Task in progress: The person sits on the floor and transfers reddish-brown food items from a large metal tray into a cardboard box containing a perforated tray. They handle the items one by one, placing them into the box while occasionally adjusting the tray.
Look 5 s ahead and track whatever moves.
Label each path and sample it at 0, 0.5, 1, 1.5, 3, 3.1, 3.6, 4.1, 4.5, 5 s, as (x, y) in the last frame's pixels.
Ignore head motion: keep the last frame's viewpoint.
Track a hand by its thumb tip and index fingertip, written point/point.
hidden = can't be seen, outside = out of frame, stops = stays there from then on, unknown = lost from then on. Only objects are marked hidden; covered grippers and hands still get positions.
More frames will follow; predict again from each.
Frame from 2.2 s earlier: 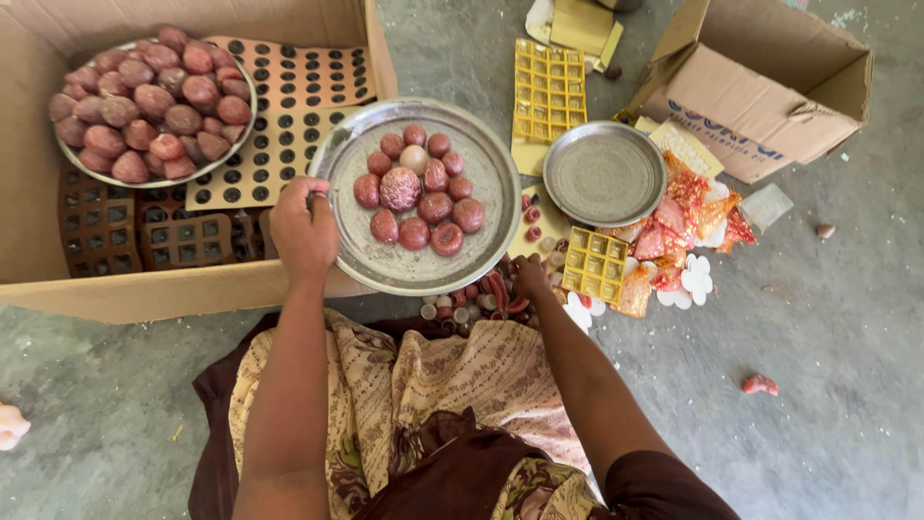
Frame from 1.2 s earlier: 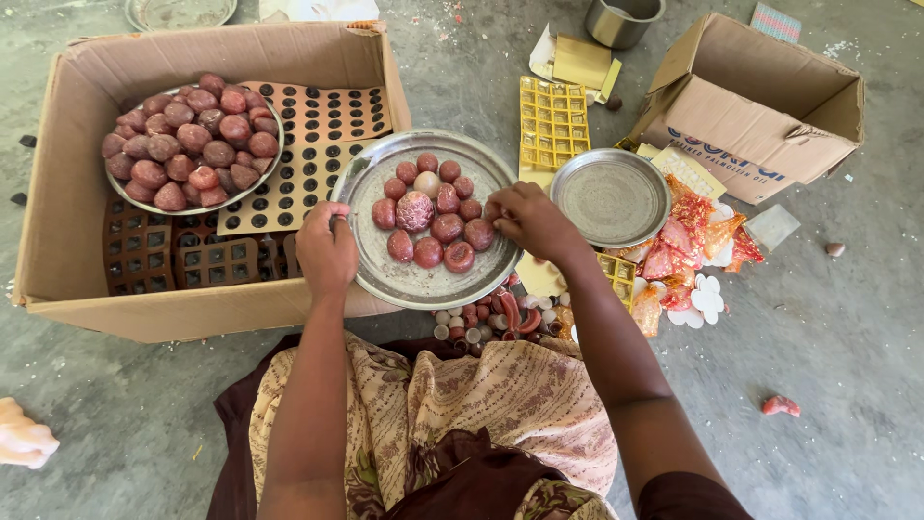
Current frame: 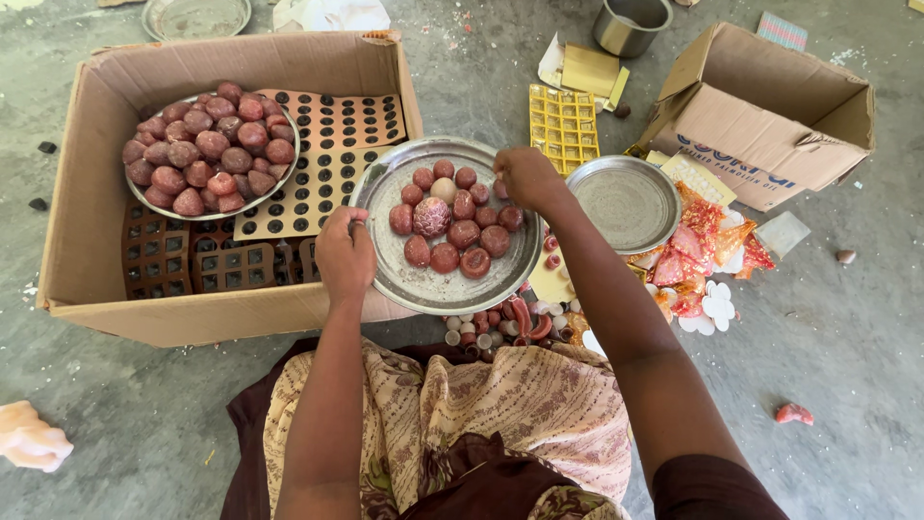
right hand: (501, 179)/(499, 172) (513, 174)/(512, 166) (515, 288)/(524, 279) (532, 270)/(539, 266) (496, 183)/(497, 174) (490, 182)/(496, 173) (499, 179)/(488, 179) (507, 194)/(488, 174) (537, 260)/(540, 249) (528, 314)/(523, 295)

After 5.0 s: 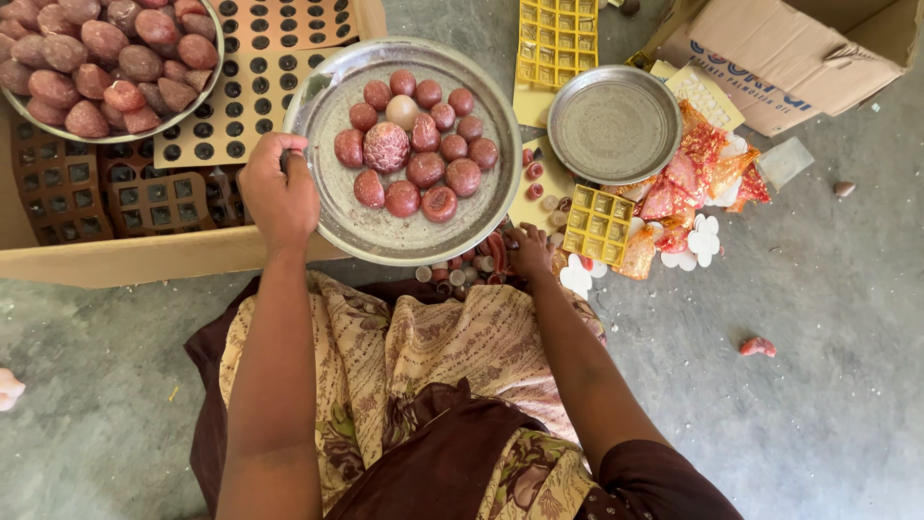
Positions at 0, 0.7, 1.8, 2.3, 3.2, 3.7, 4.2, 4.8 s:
reddish-brown ball: hidden hidden hidden (381, 211) (346, 170) stops
left hand: (288, 152)/(299, 142) (287, 151)/(297, 142) (290, 141)/(298, 131) (288, 142)/(293, 128) (308, 142)/(310, 138) (321, 151)/(314, 143) (339, 165)/(315, 142) (331, 164)/(322, 143)
right hand: (511, 253)/(506, 232) (534, 223)/(536, 217) (513, 237)/(522, 233) (387, 227)/(377, 199) (382, 118)/(389, 140) (404, 160)/(401, 138) (365, 216)/(349, 209) (352, 215)/(353, 196)

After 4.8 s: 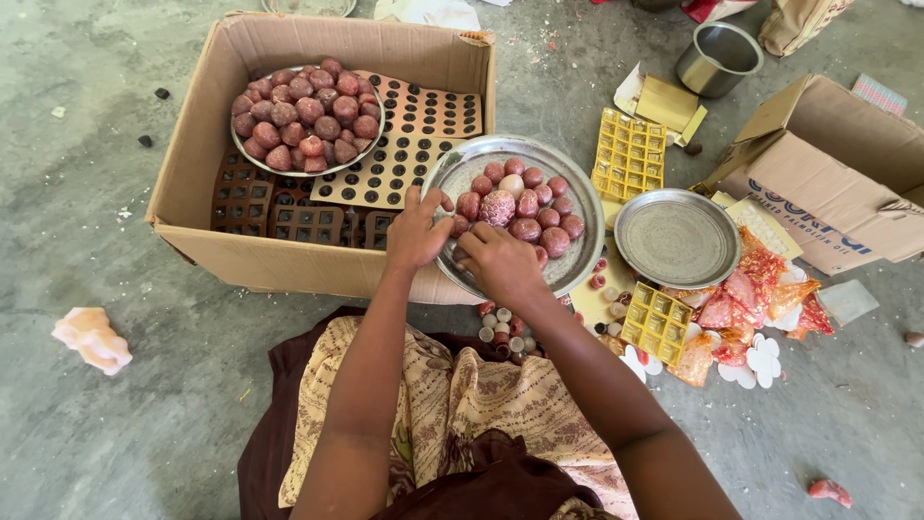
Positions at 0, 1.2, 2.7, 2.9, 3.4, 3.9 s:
left hand: (449, 224)/(444, 208) (446, 224)/(444, 209) (431, 217)/(433, 211) stops
right hand: (460, 264)/(465, 249) (490, 276)/(480, 240) (510, 307)/(513, 292) (557, 307)/(546, 309) (603, 296)/(603, 290) (513, 295)/(511, 279)

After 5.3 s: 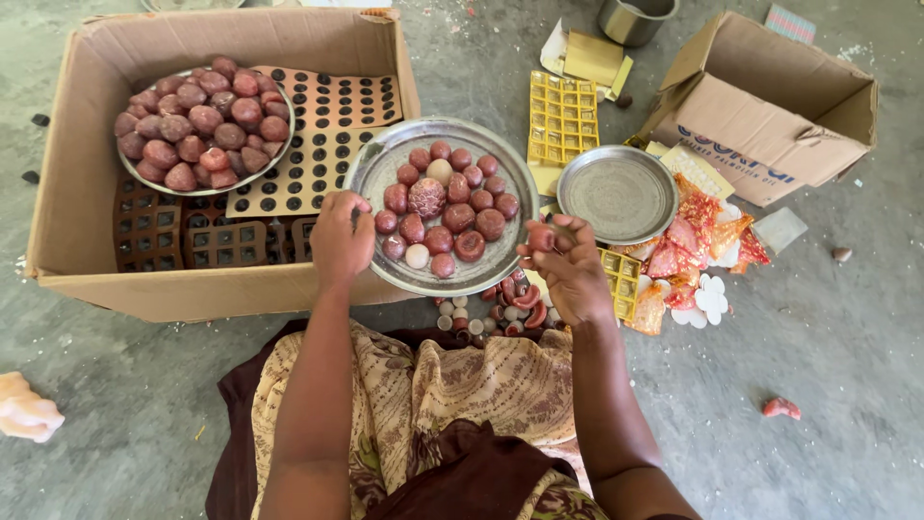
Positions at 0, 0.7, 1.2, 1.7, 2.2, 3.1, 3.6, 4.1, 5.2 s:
reddish-brown ball: (540, 237) (375, 186) (379, 194) (375, 198) stops
left hand: (364, 214)/(362, 208) (363, 214)/(348, 189) (367, 214)/(365, 194) (375, 208)/(358, 196) stops
right hand: (542, 256)/(556, 220) (384, 198)/(374, 187) (399, 196)/(382, 192) (557, 243)/(556, 243) (521, 285)/(519, 282) (458, 304)/(455, 294) (456, 292)/(456, 283) (544, 271)/(532, 268) (490, 270)/(503, 247)

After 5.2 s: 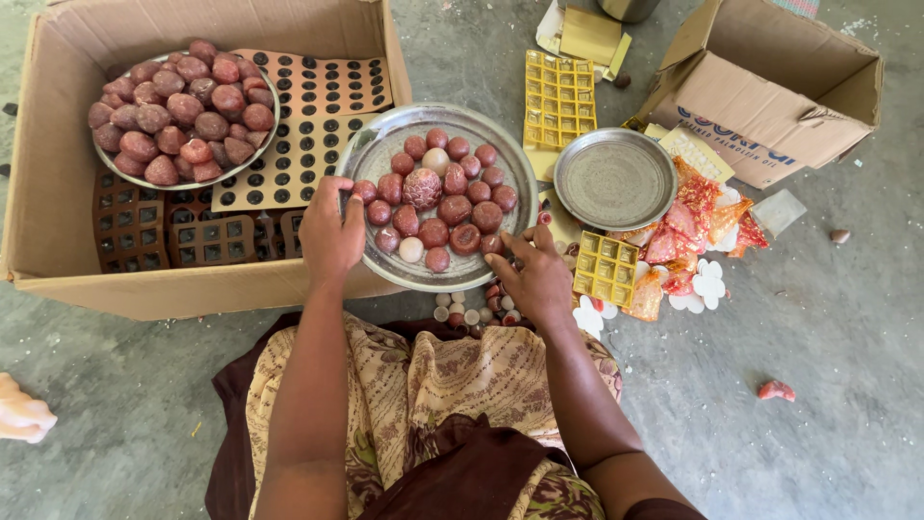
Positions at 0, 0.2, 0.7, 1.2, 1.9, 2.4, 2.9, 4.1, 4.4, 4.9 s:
dark brown ball: hidden hidden hidden hidden hidden hidden hidden hidden (486, 279) (469, 268)
right hand: (490, 259)/(503, 235) (495, 249)/(501, 235) (520, 228)/(520, 214) (526, 232)/(515, 217) (563, 221)/(564, 209) (476, 304)/(486, 284) (489, 285)/(492, 272) (499, 327)/(497, 316) (484, 299)/(480, 274) (472, 269)/(473, 257)

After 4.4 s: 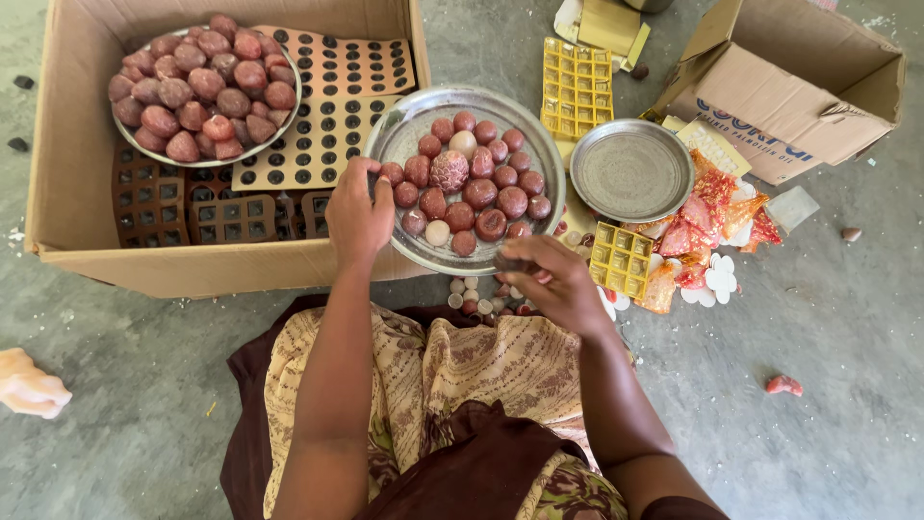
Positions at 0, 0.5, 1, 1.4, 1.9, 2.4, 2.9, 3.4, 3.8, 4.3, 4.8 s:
dark brown ball: (508, 260) (489, 250) (483, 249) (478, 250) (475, 245) (477, 246) stops
left hand: (382, 178)/(374, 169) (384, 178)/(375, 168) (380, 180)/(372, 171) (375, 183)/(367, 172) (373, 176)/(365, 163) (374, 173)/(370, 166) (375, 179)/(371, 163) (375, 173)/(377, 151) stops
right hand: (505, 280)/(502, 255) (492, 251)/(494, 240) (552, 231)/(560, 225) (497, 297)/(499, 281) (489, 291)/(497, 273) (618, 165)/(623, 156) (409, 146)/(396, 141) (432, 147)/(396, 138) (565, 198)/(572, 190) (465, 235)/(464, 229) (460, 226)/(456, 223)

